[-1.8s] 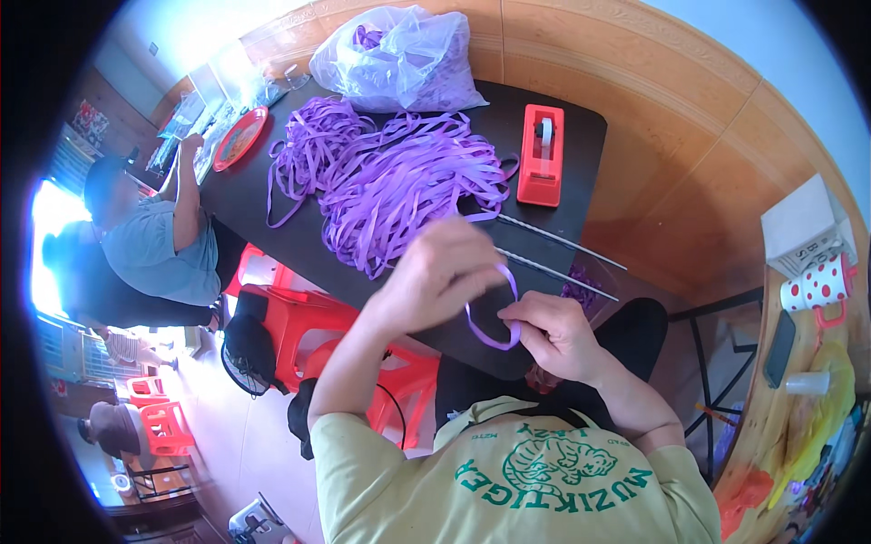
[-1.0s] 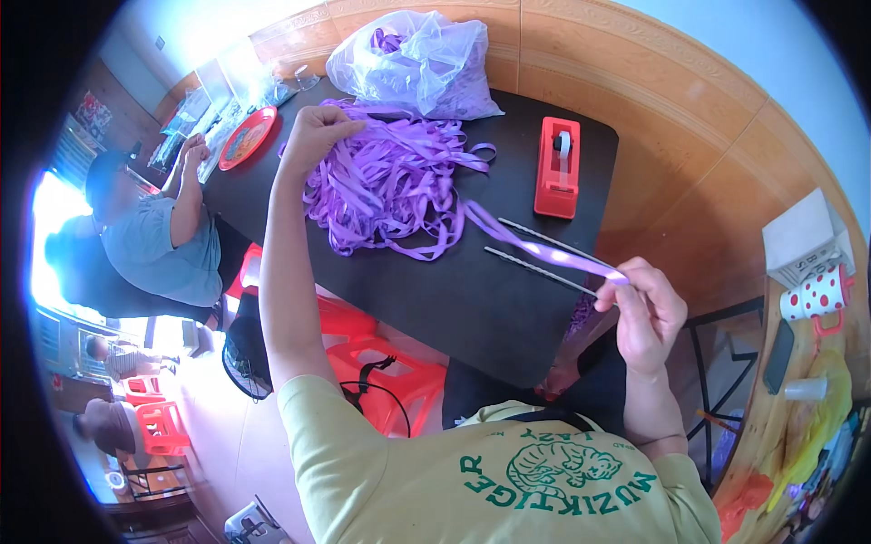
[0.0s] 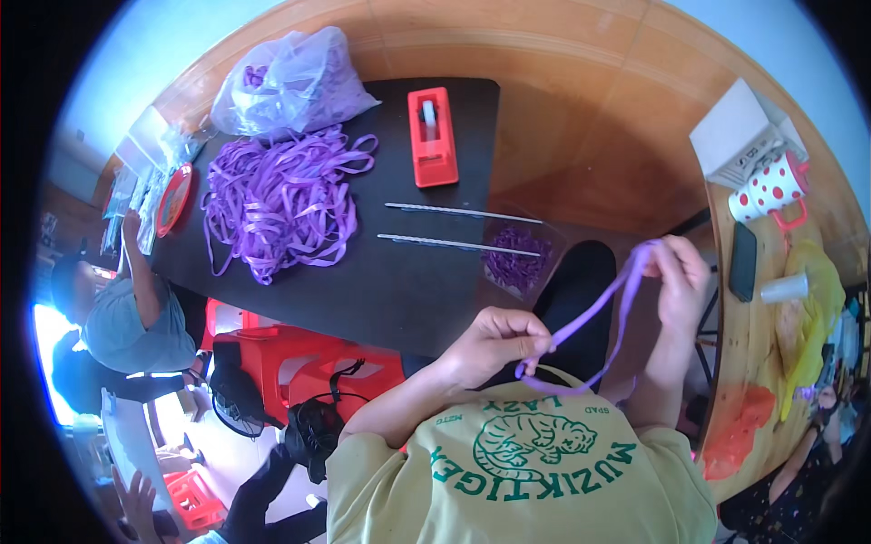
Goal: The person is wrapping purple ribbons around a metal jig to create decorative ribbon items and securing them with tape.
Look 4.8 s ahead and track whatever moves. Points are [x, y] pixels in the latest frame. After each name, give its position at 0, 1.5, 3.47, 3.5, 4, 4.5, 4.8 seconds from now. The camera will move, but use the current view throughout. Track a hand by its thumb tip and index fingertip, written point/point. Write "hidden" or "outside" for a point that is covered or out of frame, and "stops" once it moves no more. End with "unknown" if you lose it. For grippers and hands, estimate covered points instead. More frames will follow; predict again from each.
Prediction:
purple ribbon: [599, 305] [530, 237] [530, 257] [530, 257] [531, 246] [533, 204] [528, 230]
left hand: [547, 341]/[551, 348] [527, 258]/[528, 250] [528, 279]/[534, 281] [528, 279]/[534, 282] [529, 278]/[533, 286] [516, 102]/[523, 100] [545, 330]/[556, 327]
right hand: [659, 250]/[655, 240] [541, 218]/[537, 208] [549, 281]/[550, 267] [548, 280]/[548, 265] [529, 279]/[527, 260] [524, 216]/[524, 220] [524, 204]/[525, 211]

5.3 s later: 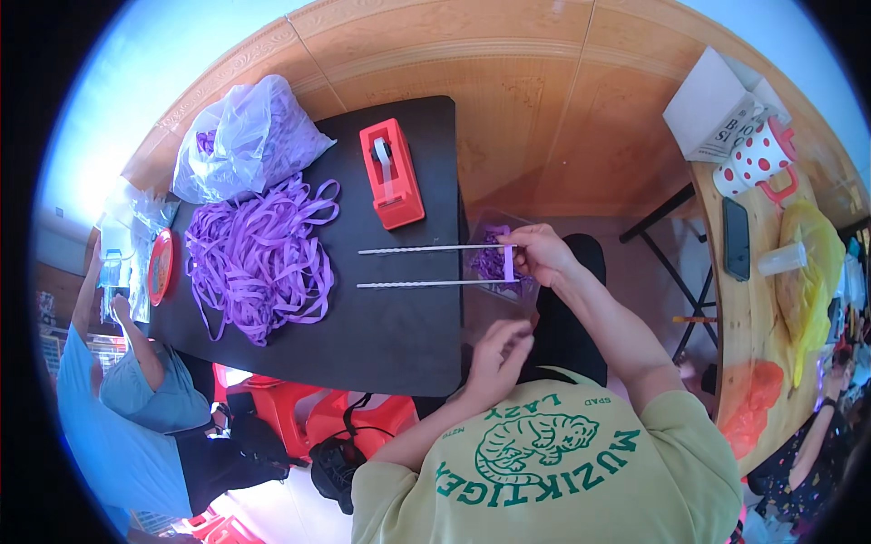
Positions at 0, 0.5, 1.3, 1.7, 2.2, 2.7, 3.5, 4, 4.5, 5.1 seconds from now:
left hand: [529, 342]/[530, 327] [508, 266]/[511, 253] [511, 269]/[515, 258] [510, 269]/[515, 257] [506, 264]/[509, 254] [506, 274]/[512, 265] [511, 303]/[516, 303] [513, 305]/[518, 308] [441, 244]/[458, 222] [515, 312]/[517, 304]
right hand: [502, 236]/[506, 245] [509, 276]/[509, 283] [529, 299]/[528, 286] [509, 308]/[506, 290] [518, 343]/[509, 322] [526, 348]/[510, 327] [544, 302]/[538, 286] [515, 301]/[510, 285] [501, 253]/[504, 258] [496, 225]/[507, 229]

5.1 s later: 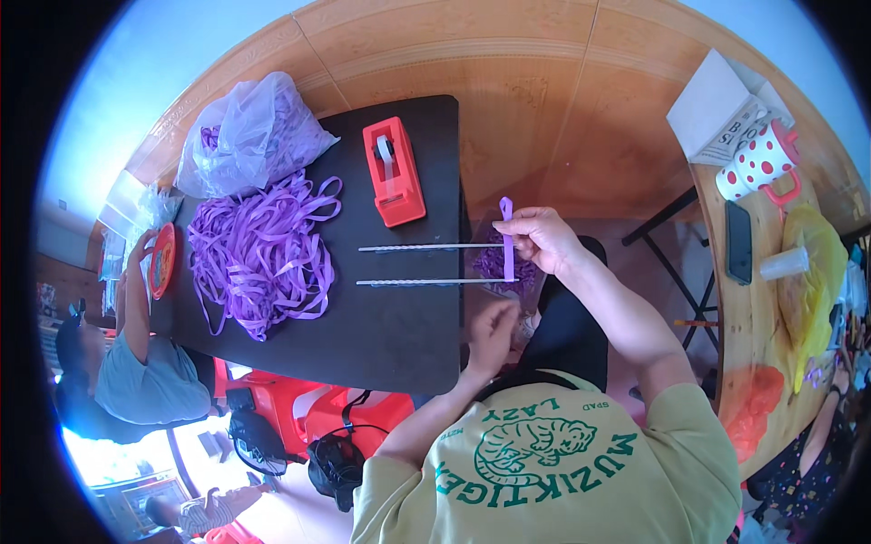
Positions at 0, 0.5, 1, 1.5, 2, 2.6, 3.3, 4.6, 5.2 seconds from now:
left hand: [514, 313]/[517, 305] [503, 252]/[507, 236] [503, 254]/[506, 243] [504, 253]/[508, 244] [503, 252]/[506, 242] [503, 253]/[508, 242] [507, 254]/[512, 242] [507, 274]/[511, 262] [505, 275]/[510, 266]
right hand: [496, 225]/[507, 228] [509, 232]/[511, 236] [537, 275]/[539, 262] [523, 283]/[520, 270] [538, 257]/[539, 252] [524, 280]/[523, 273] [524, 292]/[522, 271] [516, 304]/[519, 298] [513, 308]/[512, 300]

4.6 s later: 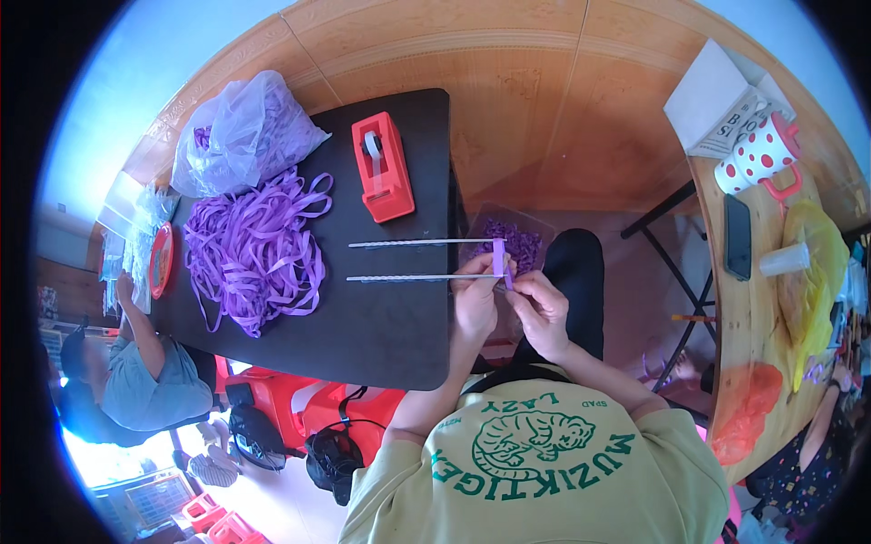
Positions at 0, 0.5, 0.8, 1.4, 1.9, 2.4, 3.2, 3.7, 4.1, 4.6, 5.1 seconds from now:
purple ribbon: [499, 258] [499, 260] [499, 258] [498, 257] [499, 257] [499, 257] [498, 258] [498, 258] [502, 262] [502, 280] [502, 244]
piece of clear tape: hidden hidden hidden hidden hidden hidden hidden hidden hidden [378, 168] [393, 202]
left hand: [500, 267]/[503, 255] [498, 269]/[503, 260] [496, 282]/[504, 276] [501, 285]/[504, 278] [500, 287]/[503, 280] [496, 291]/[503, 281] [498, 285]/[502, 281] [499, 286]/[504, 279] [488, 278]/[502, 277] [480, 269]/[504, 278] [485, 277]/[505, 270]
right hand: [509, 298]/[511, 292] [506, 302]/[504, 294] [509, 309]/[505, 290] [514, 295]/[513, 286] [519, 288]/[517, 278] [503, 280]/[498, 275] [499, 297]/[493, 296] [532, 274]/[526, 267] [431, 182]/[431, 180] [377, 165]/[377, 171] [397, 216]/[400, 218]

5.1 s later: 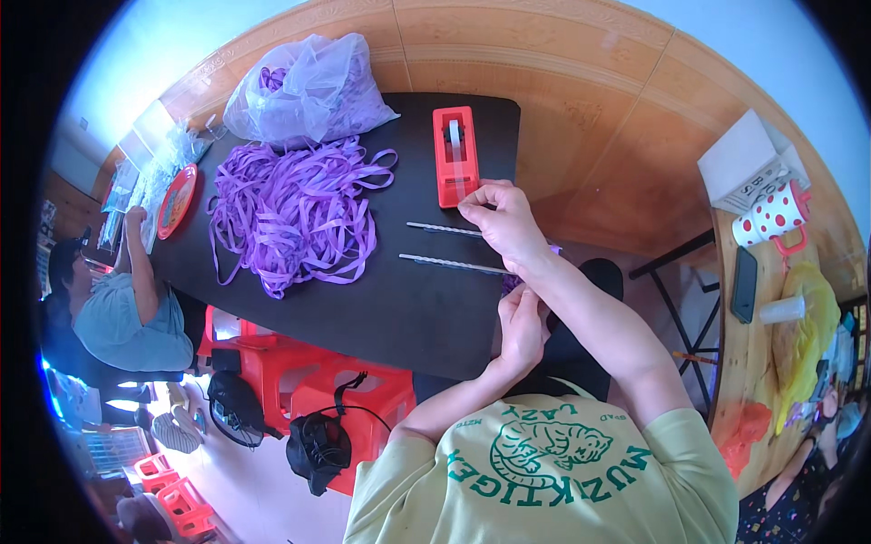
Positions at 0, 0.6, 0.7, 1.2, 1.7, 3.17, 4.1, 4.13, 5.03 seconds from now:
purple ribbon: [554, 253] [550, 271] stops
piece of clear tape: [461, 192] [526, 197] [550, 229] [555, 266] [553, 267] hidden hidden hidden hidden
left hand: [533, 280]/[552, 278] [529, 273]/[549, 287] [522, 271]/[546, 287] [524, 263]/[545, 282] [535, 262]/[542, 274] [543, 275]/[548, 273] stops
right hand: [463, 206]/[464, 208] [538, 211]/[539, 215] [562, 236]/[565, 242] [563, 267]/[564, 273] [564, 268]/[565, 274] [553, 214]/[546, 209] [537, 258]/[543, 256] [537, 257]/[543, 256] [575, 250]/[571, 255]

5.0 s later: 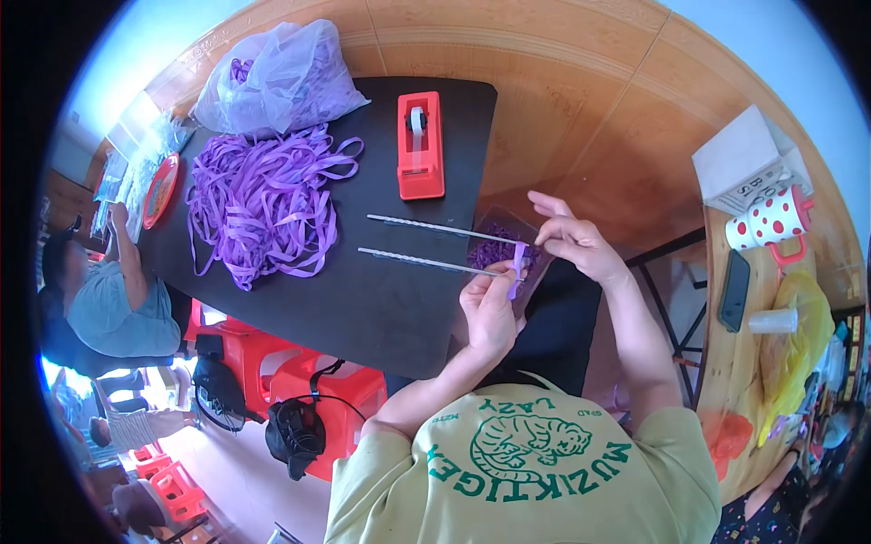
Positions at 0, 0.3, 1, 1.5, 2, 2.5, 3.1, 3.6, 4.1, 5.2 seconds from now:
purple ribbon: hidden hidden hidden hidden hidden hidden [287, 224] [226, 146] [122, 143] [206, 118]
left hand: [509, 274]/[516, 270] [508, 271]/[514, 265] [505, 274]/[511, 275] [506, 274]/[513, 275] [511, 283]/[524, 293] [525, 391]/[531, 389] [314, 245]/[310, 242] [202, 133]/[219, 124] unknown
right hand: [545, 246]/[541, 251] [536, 257]/[527, 268] [517, 249]/[510, 255] [512, 253]/[500, 245] [522, 250]/[525, 221] [523, 258]/[530, 230] [564, 240]/[569, 227] [514, 236]/[507, 218] [472, 256]/[456, 242] [192, 98]/[190, 106]

